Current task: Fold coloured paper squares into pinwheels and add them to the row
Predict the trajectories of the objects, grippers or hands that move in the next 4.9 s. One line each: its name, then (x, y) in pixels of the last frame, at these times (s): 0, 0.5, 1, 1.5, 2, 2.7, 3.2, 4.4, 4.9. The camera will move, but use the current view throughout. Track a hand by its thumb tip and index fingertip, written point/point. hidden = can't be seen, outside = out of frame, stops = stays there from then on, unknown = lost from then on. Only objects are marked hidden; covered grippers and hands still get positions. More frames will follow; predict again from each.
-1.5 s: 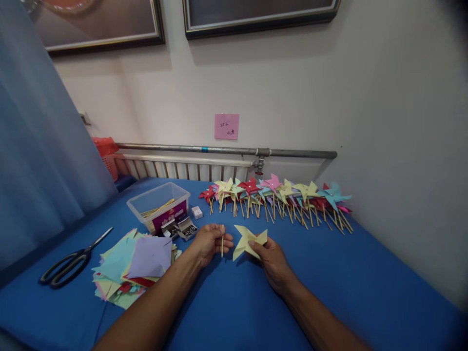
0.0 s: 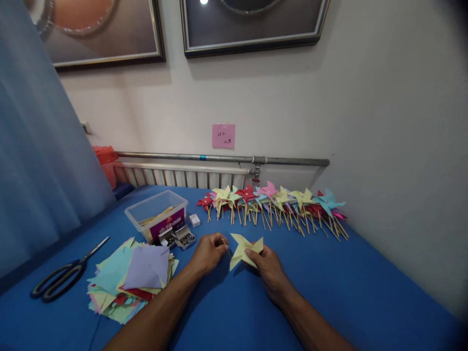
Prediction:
left hand: (225, 248)/(228, 247) (228, 249)/(229, 249) (235, 246)/(233, 246) (237, 256)/(238, 255) stops

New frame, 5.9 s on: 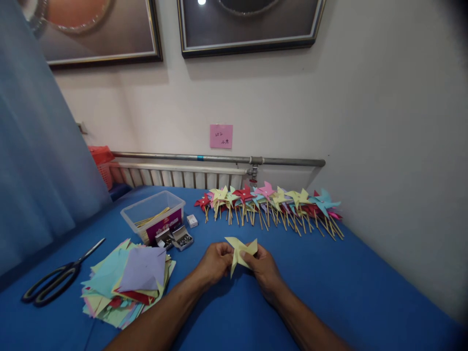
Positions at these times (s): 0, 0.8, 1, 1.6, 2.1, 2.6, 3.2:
yellow paper pinwheel: (240, 253) (241, 253) (246, 249) (249, 246) (250, 245) (250, 245) (246, 240)
left hand: (236, 259)/(235, 258) (236, 256)/(236, 257) (232, 252)/(233, 255) (227, 256)/(229, 259) (231, 257)/(232, 260) (228, 258)/(231, 260) (223, 252)/(226, 255)
right hand: (240, 249)/(243, 250) (241, 249)/(244, 249) (245, 246)/(247, 246) (248, 244)/(251, 242) (250, 243)/(253, 241) (251, 239)/(252, 241) (257, 234)/(254, 240)

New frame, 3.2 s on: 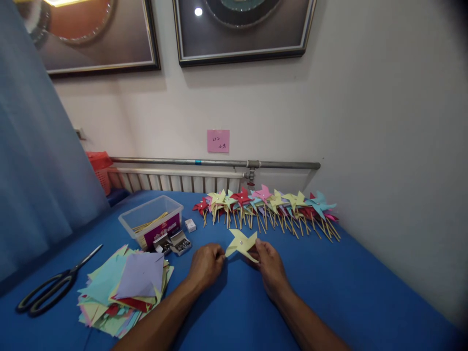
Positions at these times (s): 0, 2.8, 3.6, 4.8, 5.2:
yellow paper pinwheel: (242, 244) (207, 201) (199, 205) stops
thin wooden stick: (252, 258) (208, 217) (203, 218) stops
left hand: (220, 256)/(224, 259) (204, 211)/(204, 214) (226, 263)/(226, 266) (141, 279)/(153, 272) (143, 273)/(150, 273)
right hand: (254, 237)/(251, 243) (251, 240)/(249, 247) (246, 242)/(246, 251) stops

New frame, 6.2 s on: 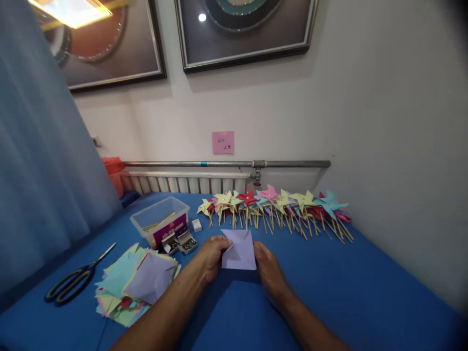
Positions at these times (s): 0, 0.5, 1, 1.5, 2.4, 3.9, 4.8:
purple paper square: (238, 250) (251, 249) (247, 253) (248, 253) (250, 256) (247, 257) (246, 256)
left hand: (235, 243)/(228, 245) (241, 239)/(242, 246) (246, 248)/(244, 247) (243, 245)/(238, 247) (237, 251)/(245, 253) (244, 252)/(239, 255) (245, 247)/(237, 255)
right hand: (254, 242)/(244, 246) (254, 243)/(252, 241) (250, 244)/(246, 244) (250, 245)/(245, 246) (248, 248)/(246, 249) (246, 251)/(244, 249) (246, 251)/(243, 250)

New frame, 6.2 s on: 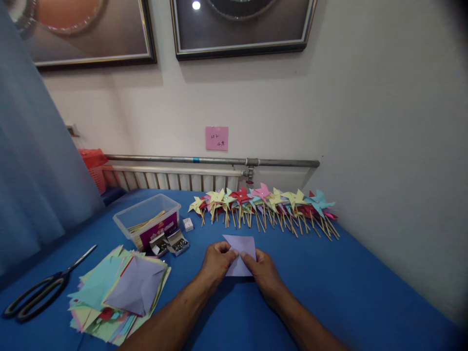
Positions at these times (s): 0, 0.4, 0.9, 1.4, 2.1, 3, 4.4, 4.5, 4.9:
left hand: (240, 250)/(232, 256) (238, 252)/(231, 256) (239, 255)/(232, 258) (239, 255)/(233, 257) (240, 251)/(232, 257) (240, 253)/(237, 258) (243, 254)/(233, 255) (242, 254)/(233, 255) (233, 247)/(231, 247)
right hand: (240, 250)/(236, 251) (248, 241)/(243, 248) (241, 248)/(244, 252) (240, 248)/(241, 252) (242, 249)/(243, 251) (246, 245)/(248, 247) (241, 249)/(244, 250) (241, 250)/(244, 249) (243, 247)/(244, 238)

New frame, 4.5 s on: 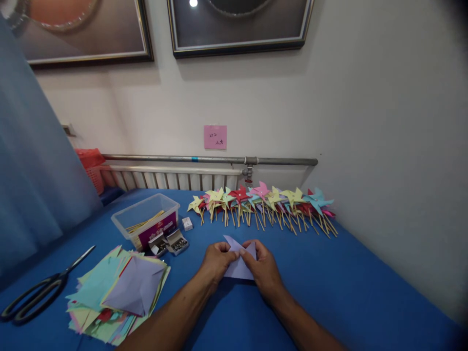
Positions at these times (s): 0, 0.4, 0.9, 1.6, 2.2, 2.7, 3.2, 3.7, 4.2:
purple paper square: (239, 257) (233, 251) (229, 249) (235, 256) stops
left hand: (241, 252)/(232, 254) (233, 246)/(230, 245) (230, 245)/(225, 244) (235, 252)/(233, 250) (239, 251)/(230, 253) (241, 251)/(231, 254) (242, 249)/(230, 254) (242, 252)/(233, 254) (239, 252)/(236, 252)
right hand: (240, 248)/(243, 248) (243, 246)/(243, 236) (239, 249)/(235, 246) (238, 250)/(239, 240) (240, 248)/(242, 238) (240, 249)/(244, 236) stops

